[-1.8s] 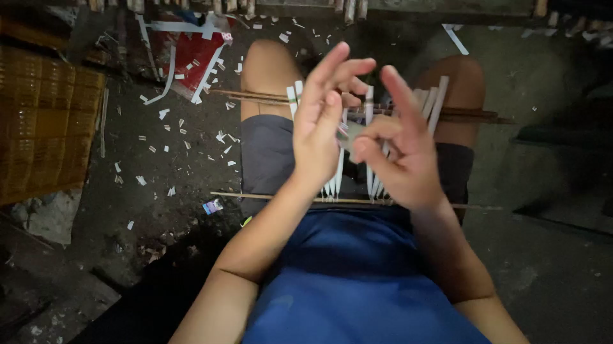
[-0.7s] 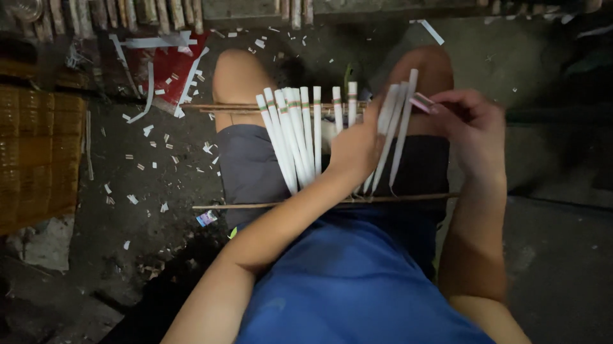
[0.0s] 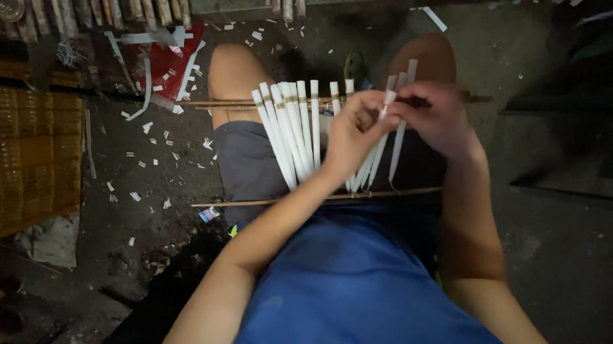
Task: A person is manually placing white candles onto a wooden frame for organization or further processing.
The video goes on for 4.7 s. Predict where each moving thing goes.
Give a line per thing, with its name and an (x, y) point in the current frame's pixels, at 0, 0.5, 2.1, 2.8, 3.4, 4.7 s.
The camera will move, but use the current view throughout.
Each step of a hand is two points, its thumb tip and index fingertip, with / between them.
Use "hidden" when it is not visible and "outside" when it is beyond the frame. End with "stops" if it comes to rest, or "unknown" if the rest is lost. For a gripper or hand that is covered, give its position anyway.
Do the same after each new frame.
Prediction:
small striped label with tape: hidden hidden hidden hidden (426, 82) (379, 114)
left hand: (398, 118)/(386, 100) (375, 125)/(382, 113) outside (356, 68)/(406, 36) (379, 122)/(381, 116) (385, 132)/(382, 115)
right hand: (387, 102)/(399, 93) (367, 126)/(378, 103) outside (378, 104)/(381, 119) (434, 89)/(428, 99) (386, 114)/(401, 107)

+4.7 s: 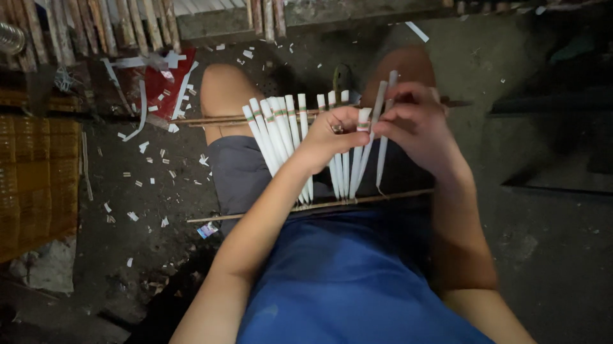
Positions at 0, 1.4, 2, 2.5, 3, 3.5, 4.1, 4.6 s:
wooden stick strung with white candles: (321, 151) (315, 152) (320, 152) (317, 151) (318, 149) (314, 148) (304, 171) (304, 171)
small striped label with tape: hidden (332, 122) (400, 105) (390, 105) (367, 118) hidden hidden hidden
left hand: (371, 140)/(367, 124) (313, 107)/(338, 101) (374, 135)/(381, 101) (381, 136)/(373, 110) (380, 130)/(370, 112) (365, 136)/(374, 124) (472, 63)/(488, 21) (419, 63)/(436, 27)
right hand: (370, 124)/(384, 116) (348, 132)/(348, 108) (412, 104)/(415, 95) (398, 106)/(399, 93) (368, 118)/(379, 109) (359, 136)/(367, 105) outside outside/(543, 18)

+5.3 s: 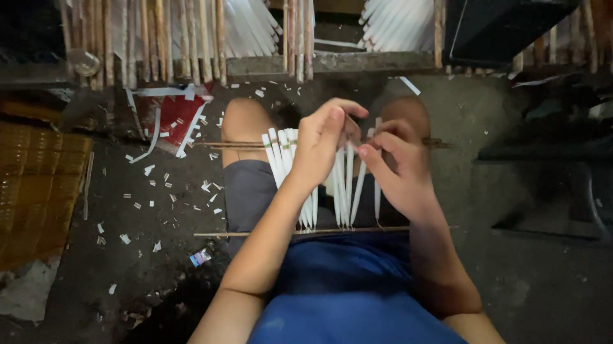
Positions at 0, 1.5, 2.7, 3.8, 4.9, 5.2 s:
wooden stick strung with white candles: (328, 186) (326, 179) (305, 189) outside hidden hidden
left hand: (341, 109)/(369, 111) (396, 166)/(393, 150) (109, 174)/(125, 182) (252, 152)/(263, 169) (289, 152)/(285, 138) (286, 185)/(274, 190)
right hand: (363, 146)/(369, 154) (391, 156)/(403, 149) (403, 230)/(415, 225) outside (368, 158)/(382, 140) (397, 189)/(406, 188)

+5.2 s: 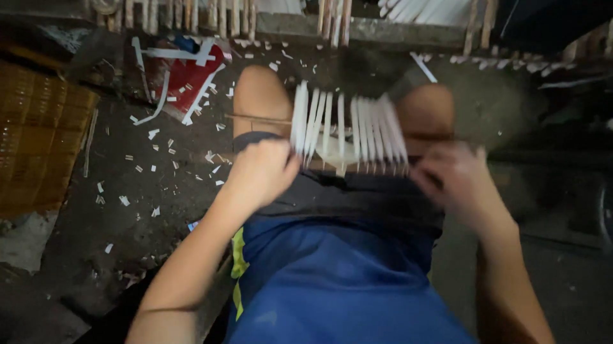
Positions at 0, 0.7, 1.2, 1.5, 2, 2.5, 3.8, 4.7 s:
wooden stick strung with white candles: (349, 136) (351, 168) (351, 168) (351, 168) (351, 168) (351, 168) (351, 165) (345, 164)
left hand: (299, 160)/(285, 164) (306, 130)/(303, 125) (293, 125)/(286, 145) (295, 128)/(287, 147) (303, 131)/(311, 125) (291, 123)/(313, 105) (304, 138)/(303, 119) (302, 138)/(293, 126)
right hand: (412, 176)/(421, 175) outside outside/(571, 33) unknown

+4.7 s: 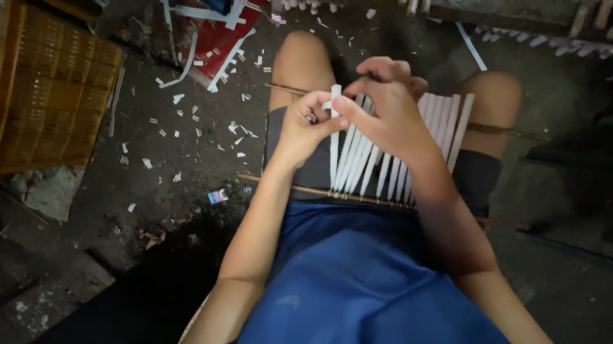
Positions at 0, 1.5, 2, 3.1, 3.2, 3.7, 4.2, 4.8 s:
small striped label with tape: hidden hidden hidden (369, 92) (368, 97) (342, 115) hidden hidden
left hand: (349, 120)/(341, 105) (330, 126)/(340, 110) (292, 94)/(305, 79) (359, 119)/(354, 90) (360, 125)/(357, 97) (354, 133)/(349, 110) (350, 131)/(364, 117) (340, 114)/(334, 132)
right hand: (338, 100)/(346, 101) (312, 125)/(345, 33) (311, 129)/(312, 64) (381, 93)/(383, 86) (373, 96)/(375, 88) (350, 109)/(357, 107) (335, 128)/(332, 73) outside

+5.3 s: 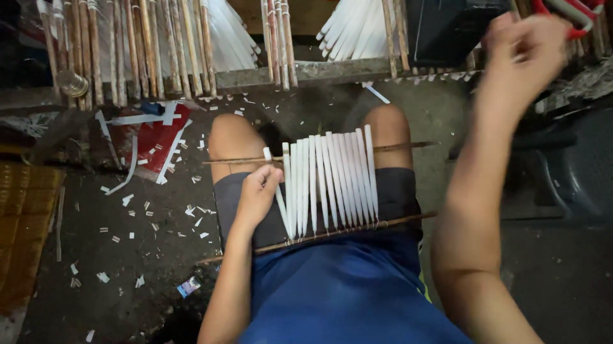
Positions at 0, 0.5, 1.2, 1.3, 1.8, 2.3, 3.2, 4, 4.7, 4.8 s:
left hand: (279, 170)/(280, 183) (279, 171)/(280, 185) (250, 162)/(261, 142) (247, 159)/(261, 143) (300, 173)/(300, 169) (297, 171)/(287, 148) (290, 180)/(283, 167) (230, 162)/(231, 135) (237, 168)/(239, 141) (230, 164)/(242, 145)

